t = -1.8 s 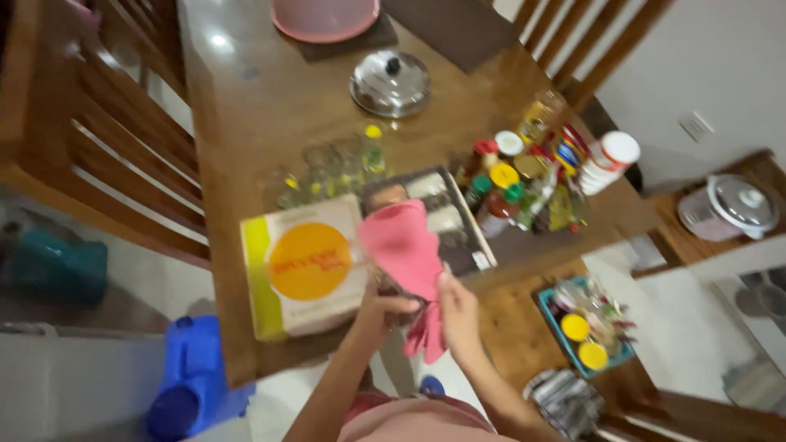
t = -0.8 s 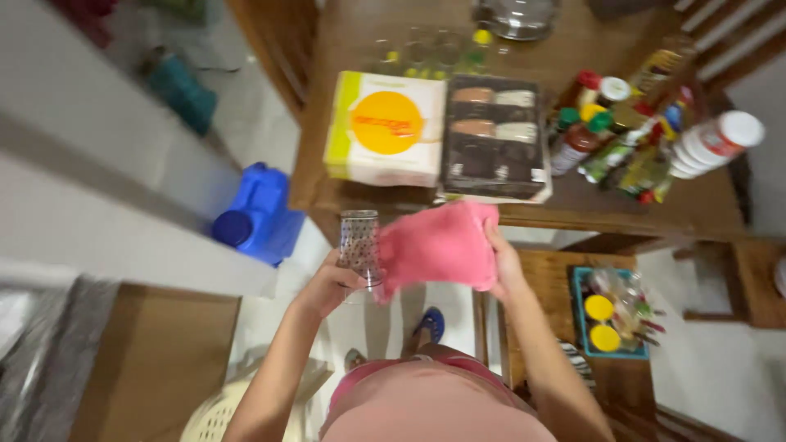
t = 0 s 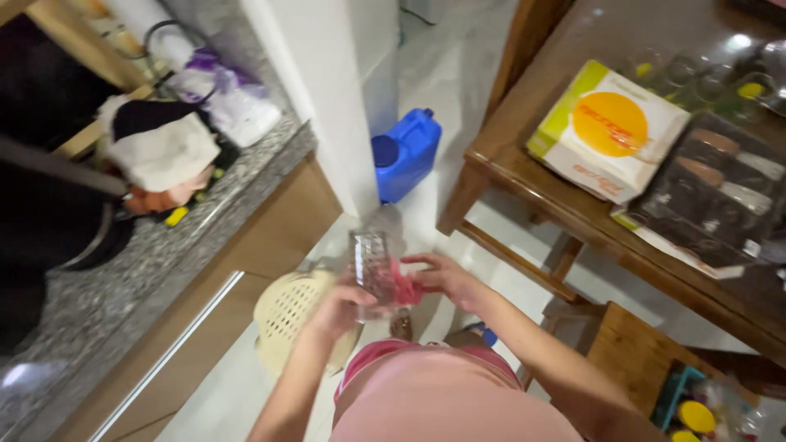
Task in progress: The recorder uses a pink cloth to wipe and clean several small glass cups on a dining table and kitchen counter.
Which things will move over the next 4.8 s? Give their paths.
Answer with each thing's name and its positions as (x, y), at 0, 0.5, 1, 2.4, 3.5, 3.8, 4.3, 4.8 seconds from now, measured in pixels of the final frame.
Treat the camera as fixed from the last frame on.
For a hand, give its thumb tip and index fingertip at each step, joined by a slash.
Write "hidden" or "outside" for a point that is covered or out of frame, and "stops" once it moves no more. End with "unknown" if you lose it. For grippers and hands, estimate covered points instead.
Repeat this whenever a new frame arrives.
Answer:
pink cloth: (403, 282) (396, 267) (334, 263) (560, 262) outside (777, 371) outside outside
clear drinking glass with dots: (371, 270) (312, 301) (325, 299) hidden (745, 365) (783, 330) outside (783, 273)
left hand: (368, 299)/(386, 267) (319, 333)/(323, 282) (335, 337)/(322, 266) (501, 303)/(510, 274) (742, 387)/(746, 362) outside/(771, 343) outside outside
right hand: (416, 270)/(406, 261) (365, 265)/(349, 245) (340, 243)/(325, 237) (493, 283)/(501, 248) outside (777, 372)/outside outside/(777, 364) outside

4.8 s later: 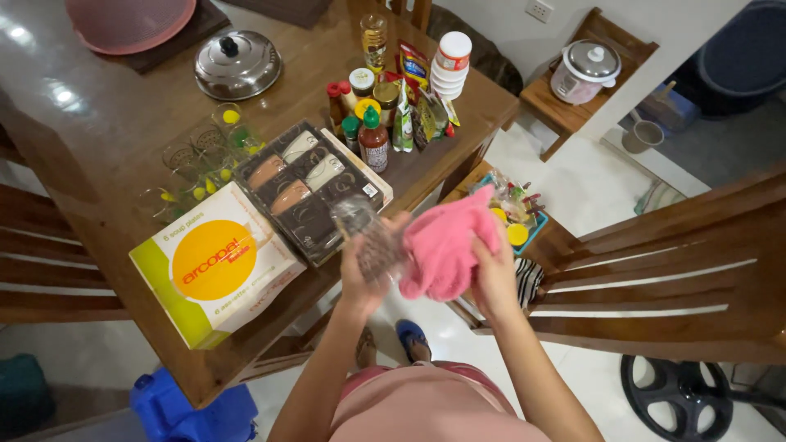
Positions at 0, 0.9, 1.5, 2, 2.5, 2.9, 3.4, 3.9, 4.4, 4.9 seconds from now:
pink cloth: (447, 248) (443, 251) (419, 269) (407, 254) (414, 290) (399, 283) (373, 202) (349, 254) (364, 271) (358, 275)
clear drinking glass with dots: (367, 238) (394, 237) (379, 232) (374, 227) (385, 220) (368, 215) (335, 200) (315, 210) (314, 216) (311, 221)
left hand: (361, 232)/(385, 225) (387, 214)/(407, 221) (378, 222)/(395, 227) (370, 213)/(385, 217) (397, 217)/(400, 213) (389, 220)/(387, 212) (354, 198)/(334, 187) (318, 202)/(312, 198) (320, 216)/(317, 198) (325, 221)/(324, 209)
right hand: (475, 235)/(481, 204) (444, 252)/(454, 224) (412, 263)/(419, 245) (412, 263)/(413, 242) (414, 258)/(412, 233) (399, 258)/(391, 234) (371, 236)/(357, 216) (359, 238)/(344, 220) (356, 240)/(346, 226) (351, 255)/(337, 245)

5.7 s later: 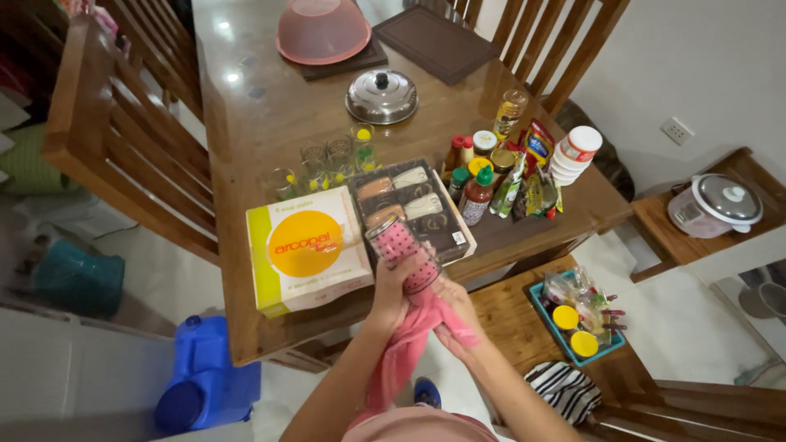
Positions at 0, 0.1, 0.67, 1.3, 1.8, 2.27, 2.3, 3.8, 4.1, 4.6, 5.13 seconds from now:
pink cloth: (414, 325) (412, 329) (435, 339) (465, 299) (426, 298) (419, 319) (417, 323) (495, 351) (477, 353) (403, 325) (367, 295)
clear drinking glass with dots: (403, 253) (402, 250) (410, 260) (349, 259) (374, 279) (381, 285) (385, 293) (474, 303) (443, 322) (360, 304) (343, 274)
left hand: (416, 254)/(413, 245) (415, 251)/(409, 240) (423, 264)/(422, 243) (368, 249)/(352, 238) (401, 278)/(381, 260) (415, 288)/(383, 260) (415, 297)/(386, 264) (513, 321)/(482, 279) (451, 347)/(466, 305) (366, 326)/(371, 274) (354, 304)/(342, 274)
right hand: (427, 282)/(418, 271) (429, 284)/(423, 270) (430, 288)/(416, 272) (507, 308)/(478, 285) (430, 294)/(433, 278) (430, 273)/(421, 264) (428, 269)/(415, 265) (500, 299)/(474, 298) (439, 316)/(433, 291) (369, 280)/(364, 268) (397, 262)/(371, 254)

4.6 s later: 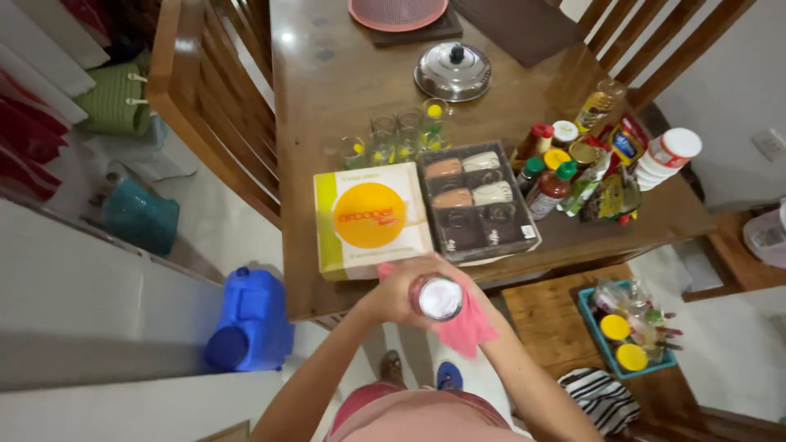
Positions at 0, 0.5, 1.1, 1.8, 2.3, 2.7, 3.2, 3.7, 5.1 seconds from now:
pink cloth: (464, 322) (444, 291) (449, 311) (453, 201) (468, 220) (460, 212) (420, 192) (404, 188) (488, 252)
clear drinking glass with dots: (436, 297) (407, 259) (403, 281) (454, 228) (488, 192) (458, 168) (326, 61) (349, 112) (375, 106)
left hand: (439, 320)/(451, 269) (424, 295)/(409, 261) (413, 300)/(418, 269) (479, 221)/(466, 209) (486, 224)/(467, 179) (439, 208)/(422, 169) (340, 86)/(323, 49) (361, 133)/(348, 110) (484, 207)/(498, 185)
right hand: (435, 271)/(428, 258) (471, 258)/(442, 245) (422, 242)/(438, 262) (495, 198)/(499, 177) (496, 172)/(484, 182) (477, 164)/(460, 170) (417, 134)/(408, 136) (388, 126)/(390, 137) (540, 190)/(519, 194)

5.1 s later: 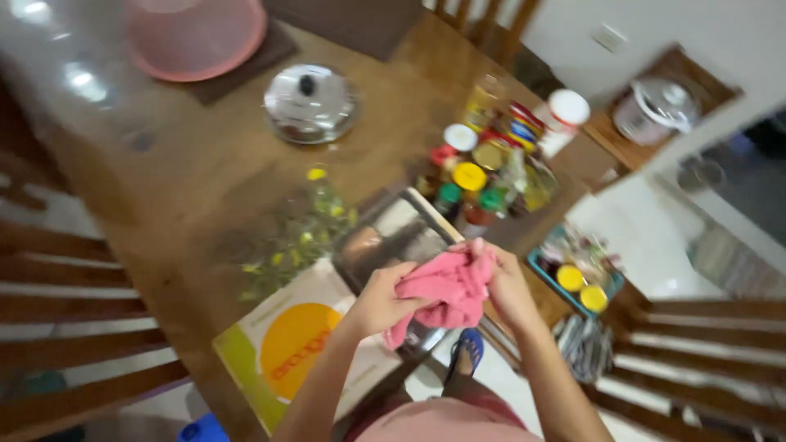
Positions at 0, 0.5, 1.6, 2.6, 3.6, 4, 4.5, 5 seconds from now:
pink cloth: (445, 290) (536, 349) (604, 374) outside outside outside outside hidden
black and white striped cloth: (585, 347) (585, 347) (585, 347) (585, 347) (592, 364) (575, 369) (524, 345) (394, 282)
left hand: (432, 312)/(433, 266) (578, 346)/(591, 311) (628, 317)/(636, 307) outside (581, 363)/(574, 331) (555, 385)/(543, 354) (502, 360)/(491, 351) (365, 365)/(363, 357)
right hand: (478, 245)/(456, 253) (611, 367)/(626, 316) outside outside (580, 369)/(589, 355) (562, 377)/(572, 365) (576, 354)/(561, 337) (423, 297)/(412, 266)

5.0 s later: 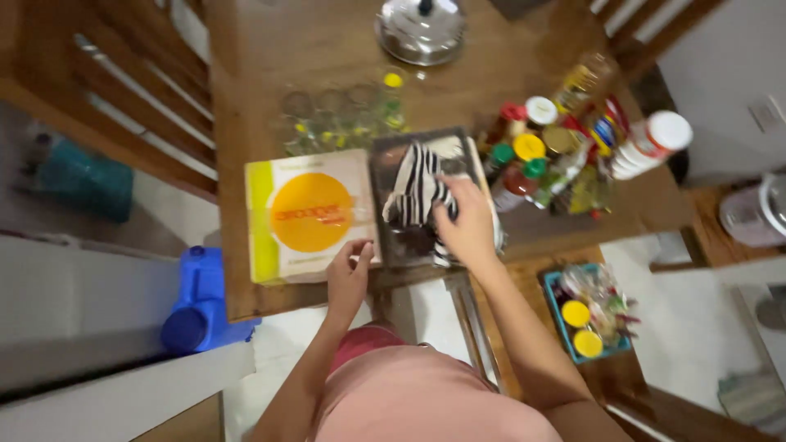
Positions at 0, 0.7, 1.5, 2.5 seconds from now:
black and white striped cloth: (424, 194) (387, 233) (495, 229) (437, 175)
left hand: (370, 247)/(370, 243) (369, 235)/(363, 206) (445, 281)/(455, 252) (361, 239)/(341, 229)
right hand: (443, 207)/(446, 179) (414, 203)/(406, 190) (519, 205)/(495, 194) (399, 188)/(397, 161)

